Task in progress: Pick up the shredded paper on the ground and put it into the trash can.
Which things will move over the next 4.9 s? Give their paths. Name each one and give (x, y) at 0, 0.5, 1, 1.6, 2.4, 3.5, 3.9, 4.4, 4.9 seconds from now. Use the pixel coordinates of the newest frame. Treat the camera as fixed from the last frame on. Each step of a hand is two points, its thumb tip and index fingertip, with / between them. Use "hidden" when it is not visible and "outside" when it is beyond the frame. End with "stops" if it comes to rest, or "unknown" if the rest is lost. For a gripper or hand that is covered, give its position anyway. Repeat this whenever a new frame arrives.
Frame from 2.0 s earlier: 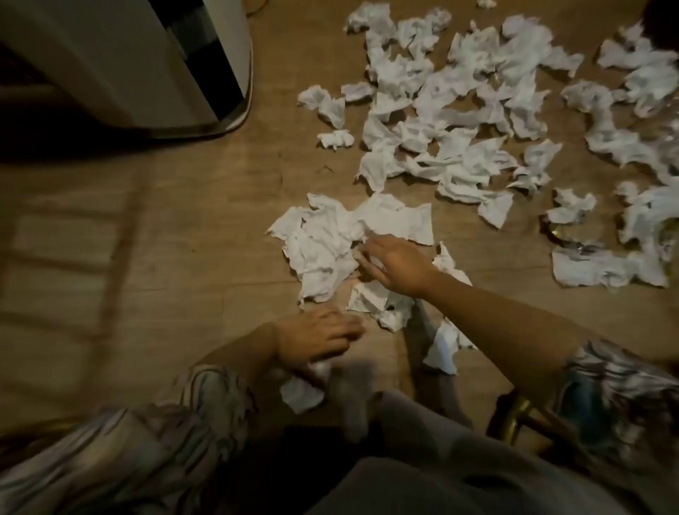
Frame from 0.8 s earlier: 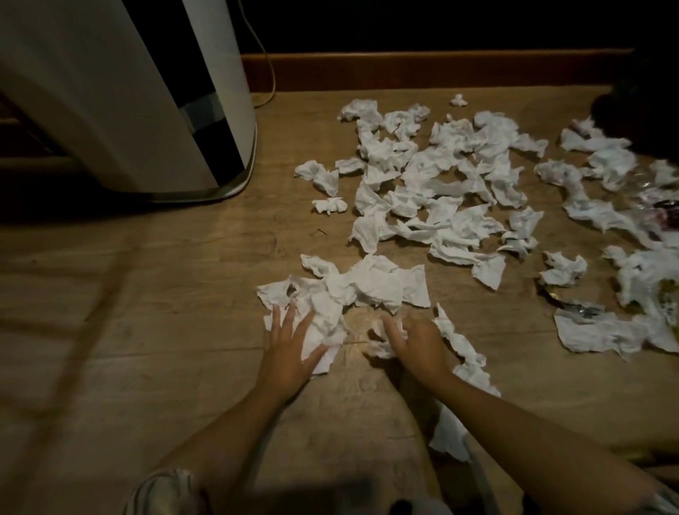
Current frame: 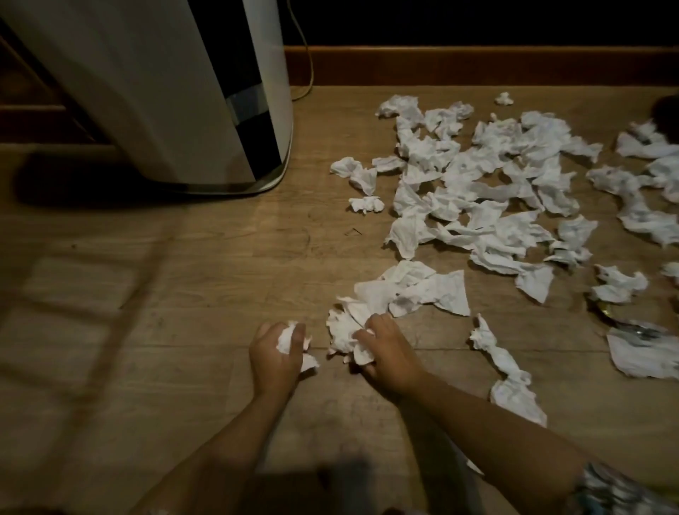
handful of crumpled white paper: (295, 344) (359, 286) (372, 285) (387, 72) hidden hidden outside outside outside
handful of crumpled white paper: (355, 327) (425, 296) (425, 303) (519, 50) hidden hidden outside outside outside
left hand: (300, 323)/(298, 340) (381, 277)/(368, 255) (394, 288)/(378, 280) (452, 31)/(419, 26) unknown
right hand: (347, 358)/(351, 336) (440, 302)/(434, 285) (418, 302)/(431, 286) outside/(512, 14) unknown

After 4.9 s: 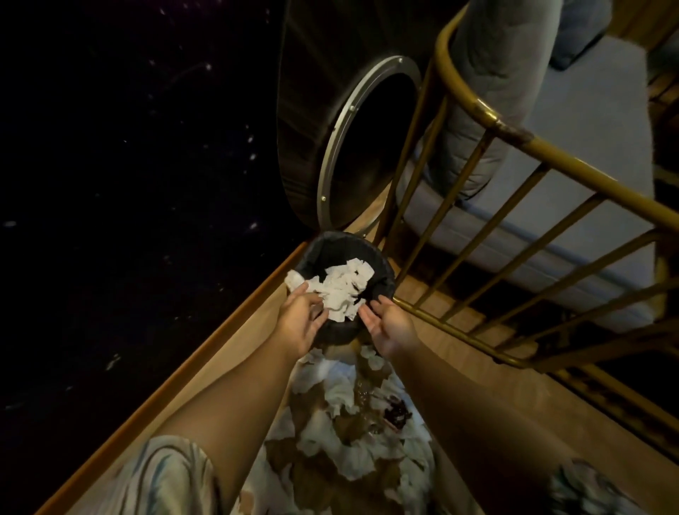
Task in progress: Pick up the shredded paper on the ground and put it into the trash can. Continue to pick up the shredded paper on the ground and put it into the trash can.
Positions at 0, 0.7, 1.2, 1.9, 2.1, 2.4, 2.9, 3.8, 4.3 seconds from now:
handful of crumpled white paper: (324, 292) (320, 316) (320, 316) hidden hidden hidden hidden hidden hidden
handful of crumpled white paper: (352, 281) (332, 322) (332, 322) hidden hidden hidden hidden hidden hidden
left hand: (319, 303)/(309, 286) outside outside outside outside outside outside outside outside
right hand: (374, 312)/(376, 299) outside/(281, 499) outside outside outside outside outside outside outside

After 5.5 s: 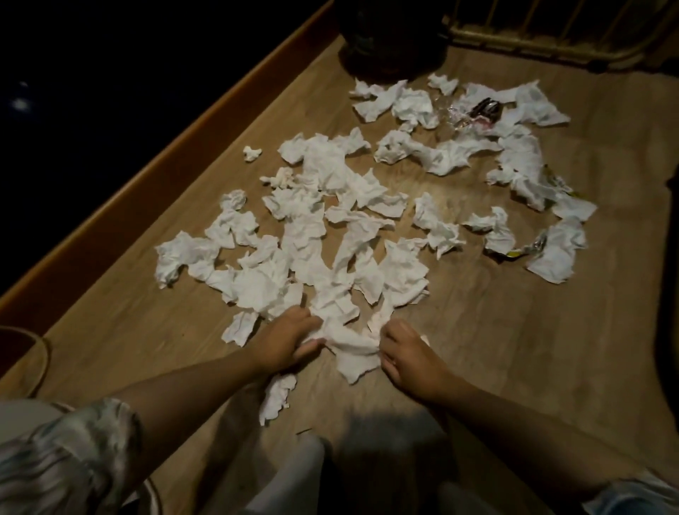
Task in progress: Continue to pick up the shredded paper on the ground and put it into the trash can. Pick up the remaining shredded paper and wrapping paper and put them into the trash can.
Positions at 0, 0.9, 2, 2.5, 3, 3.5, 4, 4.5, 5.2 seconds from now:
handful of crumpled white paper: (310, 333) (223, 385) (240, 337) (212, 290) (234, 126) outside outside outside outside
handful of crumpled white paper: (380, 338) (295, 319) (345, 308) (350, 280) (334, 147) outside outside outside outside
left hand: (326, 338)/(324, 328) (257, 378)/(227, 384) (248, 343)/(241, 335) (226, 283)/(228, 278) (271, 103)/(251, 125) (275, 12)/outside (313, 3)/outside outside outside
right hand: (378, 357)/(384, 357) (269, 316)/(275, 300) (334, 338)/(357, 318) (355, 289)/(358, 282) (323, 109)/(352, 120) outside outside outside outside

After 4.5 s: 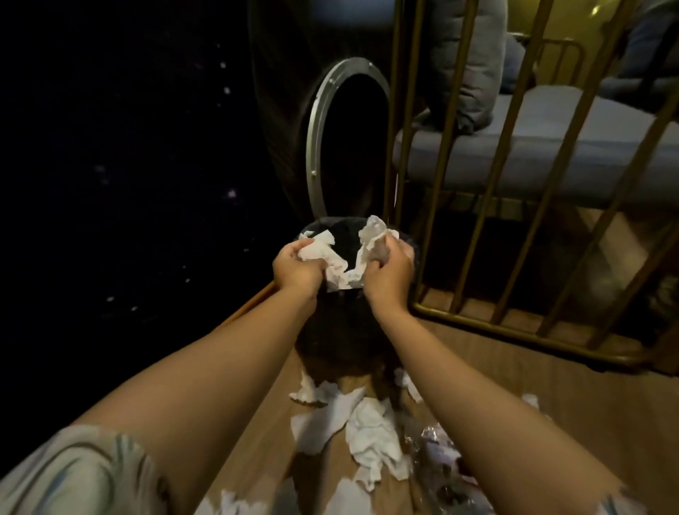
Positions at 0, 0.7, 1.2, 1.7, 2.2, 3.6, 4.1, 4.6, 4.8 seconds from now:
handful of crumpled white paper: (324, 257) (331, 290) hidden hidden hidden hidden hidden hidden hidden
handful of crumpled white paper: (371, 244) (342, 293) hidden hidden hidden hidden hidden hidden hidden
handful of crumpled white paper: hidden hidden outside outside outside outside outside (57, 446) (129, 413)
left hand: (323, 265)/(313, 242) (267, 344)/(268, 335) outside outside outside outside outside outside outside
right hand: (378, 258)/(380, 230) (302, 356)/(292, 333) outside outside outside outside outside outside/(3, 446) (95, 411)/(108, 385)

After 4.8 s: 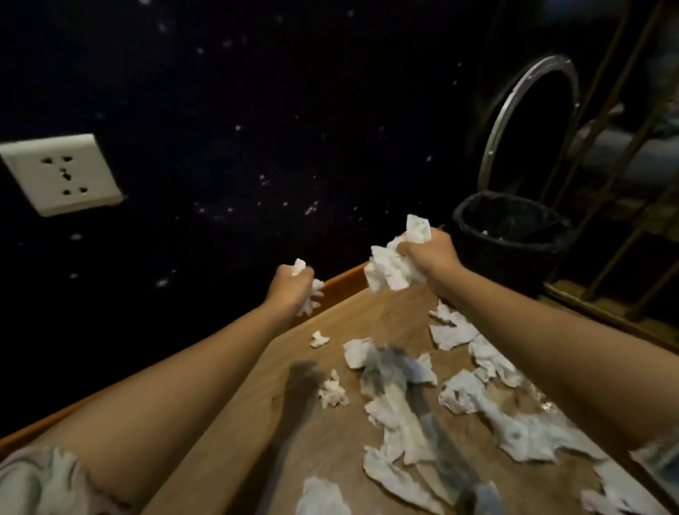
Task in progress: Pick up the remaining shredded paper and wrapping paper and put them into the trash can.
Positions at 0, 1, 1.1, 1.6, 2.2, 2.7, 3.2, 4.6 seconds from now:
handful of crumpled white paper: (308, 288) (511, 217) (508, 224) (508, 237) hidden hidden hidden hidden
handful of crumpled white paper: (397, 258) (520, 221) (519, 229) (518, 236) stops
handful of crumpled white paper: (321, 497) (321, 497) (321, 497) (321, 497) (321, 497) outside outside (406, 392)
handful of crumpled white paper: outside outside outside outside outside outside outside (483, 412)
left hand: (307, 270)/(312, 276) (494, 228)/(489, 210) (495, 232)/(486, 213) (427, 272)/(431, 259) (330, 426)/(338, 415) outside (337, 503)/(333, 478) (417, 389)/(407, 368)
right hand: (399, 246)/(402, 237) (537, 229)/(537, 206) (534, 237)/(525, 219) (481, 267)/(474, 254) (369, 409)/(355, 393) outside outside (483, 413)/(479, 426)

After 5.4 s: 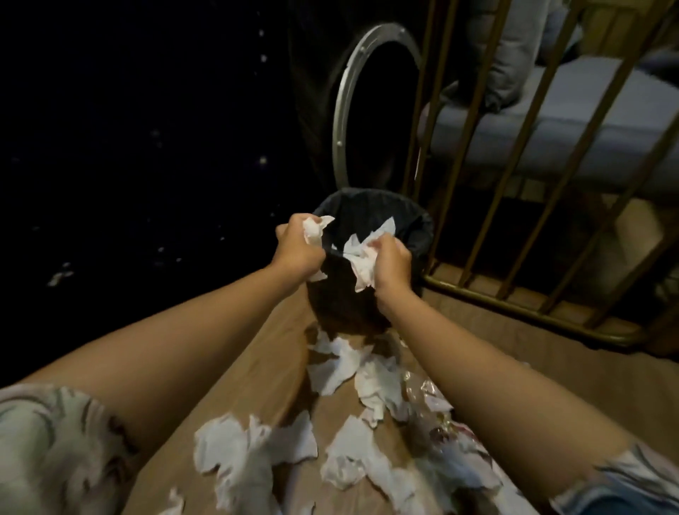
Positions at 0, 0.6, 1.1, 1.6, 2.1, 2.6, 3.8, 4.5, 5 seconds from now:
handful of crumpled white paper: (316, 234) (336, 228) (330, 239) (330, 239) (330, 239) (330, 239) (330, 239) hidden hidden
handful of crumpled white paper: (366, 253) (364, 237) (364, 244) (364, 244) (364, 244) (364, 244) (364, 244) hidden hidden
handful of crumpled white paper: (246, 446) (246, 446) (246, 446) (246, 446) (246, 446) (261, 445) (274, 354) (343, 207) (349, 237)
handful of crumpled white paper: outside outside outside outside outside outside (329, 376) (387, 211) (379, 231)
left hand: (318, 250)/(316, 217) (344, 243)/(323, 206) (297, 295)/(303, 287) (205, 459)/(206, 423) (167, 510)/(187, 497) (256, 451)/(260, 433) (282, 358)/(282, 339) (337, 221)/(332, 204) (336, 239)/(337, 222)
right hand: (370, 242)/(365, 247) (352, 227)/(381, 227) (339, 296)/(341, 289) (230, 451)/(247, 439) outside (281, 505)/(298, 483) (301, 367)/(309, 363) (376, 216)/(391, 216) (383, 238)/(381, 231)

